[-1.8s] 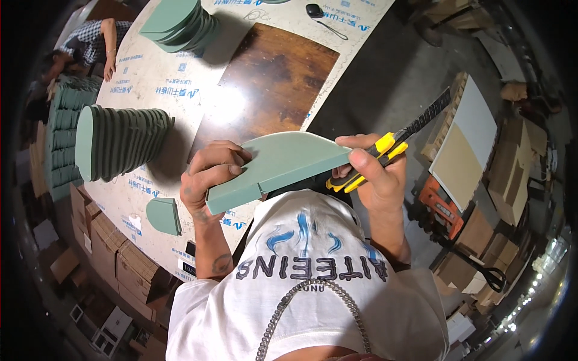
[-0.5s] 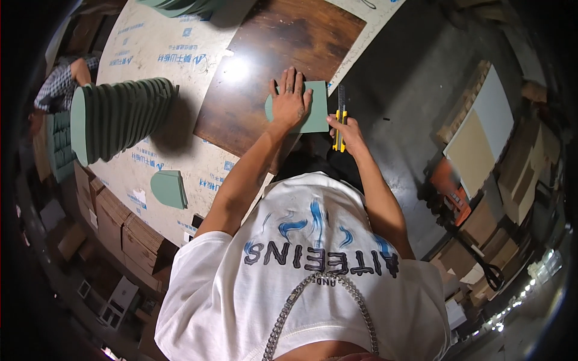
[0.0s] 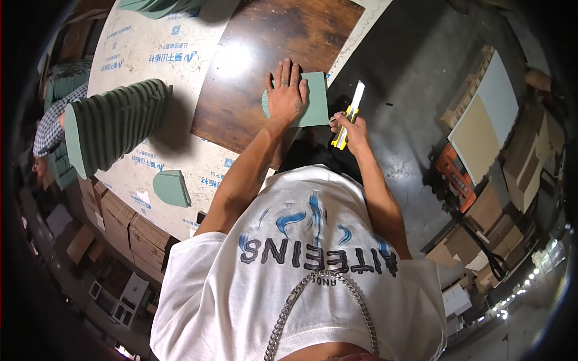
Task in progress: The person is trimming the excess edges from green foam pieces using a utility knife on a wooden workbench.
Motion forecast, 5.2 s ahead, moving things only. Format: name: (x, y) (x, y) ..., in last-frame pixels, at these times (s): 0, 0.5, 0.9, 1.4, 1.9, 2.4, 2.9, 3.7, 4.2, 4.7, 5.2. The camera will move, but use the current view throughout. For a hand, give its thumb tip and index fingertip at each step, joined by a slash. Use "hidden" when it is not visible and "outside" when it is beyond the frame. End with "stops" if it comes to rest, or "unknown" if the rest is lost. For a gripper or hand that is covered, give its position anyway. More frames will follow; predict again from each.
yellow and black utility knife: (348, 122) (354, 133) (340, 138) (339, 145) (334, 153) (348, 122) (440, 148) (500, 247) (477, 260) (459, 252) (451, 200)
green arch-shaped piece: (299, 99) (299, 98) (299, 101) (299, 101) (297, 103) (308, 103) (325, 116) (362, 212) (332, 222) (308, 220) (309, 189)
left hand: (304, 81)/(295, 64) (303, 81)/(295, 64) (305, 82)/(297, 66) (307, 83)/(298, 66) (306, 85)/(298, 69) (311, 83)/(292, 70) (252, 162)/(269, 125) (272, 253)/(256, 215) (266, 261)/(250, 231) (252, 262)/(236, 221) (257, 223)/(249, 199)
right hand: (336, 114)/(335, 116) (341, 127)/(343, 128) (335, 138)/(342, 141) (334, 146)/(341, 150) (330, 162)/(333, 160) (329, 119)/(332, 121) (381, 148)/(392, 110) (464, 247)/(475, 193) (432, 244)/(442, 198) (416, 243)/(422, 192) (414, 176)/(416, 146)

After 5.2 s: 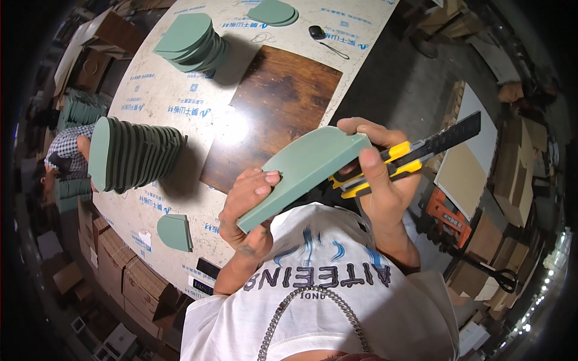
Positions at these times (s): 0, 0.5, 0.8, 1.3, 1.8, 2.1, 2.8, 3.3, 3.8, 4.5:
yellow and black utility knife: (399, 160) (366, 145) (352, 187) (329, 157) (326, 152) (333, 148) (313, 127) (319, 127) (300, 110) (304, 106)
green arch-shaped piece: (305, 171) (278, 154) (275, 137) (284, 131) (282, 130) (285, 131) (286, 132) (284, 130) (277, 129) (274, 126)
left hand: (267, 212)/(263, 190) (258, 121)/(257, 111) (315, 122)/(306, 124) (283, 119)/(264, 110) (268, 117)/(258, 111) (267, 117)/(258, 110) (264, 118)/(251, 114) (265, 119)/(255, 119) (264, 116)/(253, 109) (266, 115)/(256, 111)
right hand: (368, 150)/(365, 132) (347, 135)/(342, 133) (346, 177)/(343, 178) (333, 160)/(330, 152) (333, 163)/(331, 149) (339, 159)/(336, 146) (321, 136)/(317, 124) (326, 136)/(321, 124) (309, 116)/(303, 106) (314, 115)/(305, 101)

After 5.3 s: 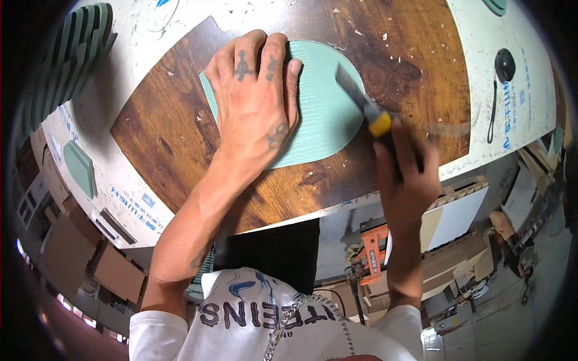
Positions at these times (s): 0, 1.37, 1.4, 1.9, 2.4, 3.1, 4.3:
yellow and black utility knife: (379, 125) (400, 112) (402, 111) outside (419, 210) (441, 198) (427, 124)
green arch-shaped piece: (287, 103) (292, 74) (293, 74) (286, 74) (348, 156) (379, 85) (379, 89)
left hand: (291, 63)/(281, 41) (244, 37)/(229, 29) (246, 38)/(232, 28) (256, 41)/(246, 24) (347, 167)/(352, 124) (376, 41)/outside (381, 44)/(361, 2)
right hand: (375, 152)/(392, 126) (407, 134)/(412, 103) (407, 133)/(412, 102) outside (392, 204)/(389, 201) (416, 214)/(442, 196) (414, 149)/(437, 135)

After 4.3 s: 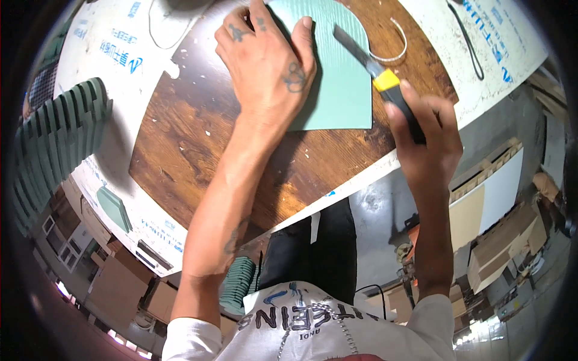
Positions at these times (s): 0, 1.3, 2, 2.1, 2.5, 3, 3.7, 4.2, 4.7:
yellow and black utility knife: (387, 82) (398, 98) (386, 58) (389, 86) (398, 98) (383, 79) (354, 21) outside (412, 173)
green arch-shaped piece: (322, 69) (294, 76) (288, 68) (284, 63) (286, 60) (274, 51) (280, 53) (286, 52) (367, 117)
left hand: (301, 26)/(261, 1) (303, 22)/outside (289, 25)/(278, 7) (288, 18)/outside (264, 32)/(238, 12) (268, 12)/outside (245, 28)/(236, 22) (263, 28)/outside (342, 102)/(308, 70)
right hand: (387, 115)/(401, 89) (399, 123)/(411, 95) (400, 87)/(402, 51) (397, 111)/(402, 75) (402, 122)/(413, 87) (395, 101)/(396, 61) (368, 38)/(363, 5) outside (389, 169)/(391, 166)

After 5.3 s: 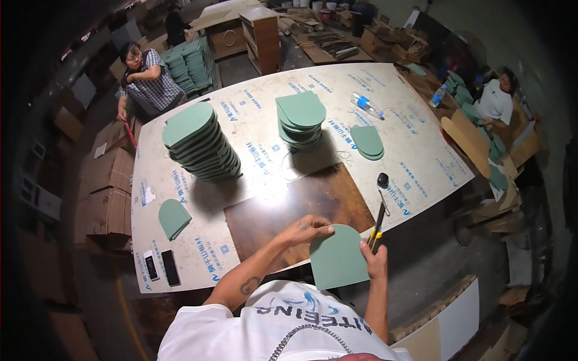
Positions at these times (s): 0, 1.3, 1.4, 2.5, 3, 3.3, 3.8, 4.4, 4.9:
yellow and black utility knife: (377, 233) (437, 195) (437, 198) (402, 222) (384, 189) (393, 166) (386, 165) (388, 194) (366, 280)
green arch-shaped piece: (340, 256) (335, 208) (338, 205) (338, 223) (350, 197) (368, 156) (368, 140) stops
left hand: (332, 228)/(332, 233) (288, 242)/(294, 234) (287, 243)/(294, 236) (292, 207)/(298, 209) (311, 173)/(310, 184) (281, 151)/(286, 164) (258, 170)/(264, 179) (183, 136)/(192, 136) (195, 140)/(197, 139)
right hand: (361, 244)/(362, 245) (402, 197)/(399, 193) (404, 196)/(401, 192) (381, 230)/(381, 224) (377, 200)/(376, 201) (383, 168)/(383, 171) (379, 163)/(377, 165) (380, 192)/(378, 196) (356, 277)/(355, 276)

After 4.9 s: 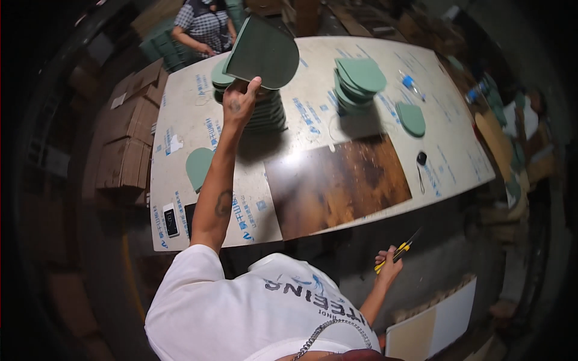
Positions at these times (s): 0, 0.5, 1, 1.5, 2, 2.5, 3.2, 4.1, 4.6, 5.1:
yellow and black utility knife: (399, 252) (369, 251) (365, 228) (347, 243) (347, 261) (341, 254) (338, 257) (320, 260) (338, 247) (411, 283)
green arch-shaped piece: (262, 54) (340, 198) (346, 214) (335, 217) (335, 219) (335, 219) (335, 218) (336, 218) (340, 218) (395, 257)
left hand: (258, 80)/(258, 80) (333, 214)/(346, 199) (341, 208)/(344, 194) (348, 217)/(354, 207) (348, 217)/(355, 207) (349, 217)/(355, 207) (349, 217)/(355, 207) (347, 216)/(356, 206) (347, 211)/(347, 198) (313, 269)/(374, 253)
right hand: (391, 248)/(389, 247) (361, 246)/(359, 246) (354, 231)/(354, 232) (337, 241)/(337, 247) (347, 252)/(344, 255) (341, 255)/(341, 259) (334, 263)/(335, 268) (316, 267)/(319, 270) (334, 238)/(335, 241) (392, 274)/(398, 264)

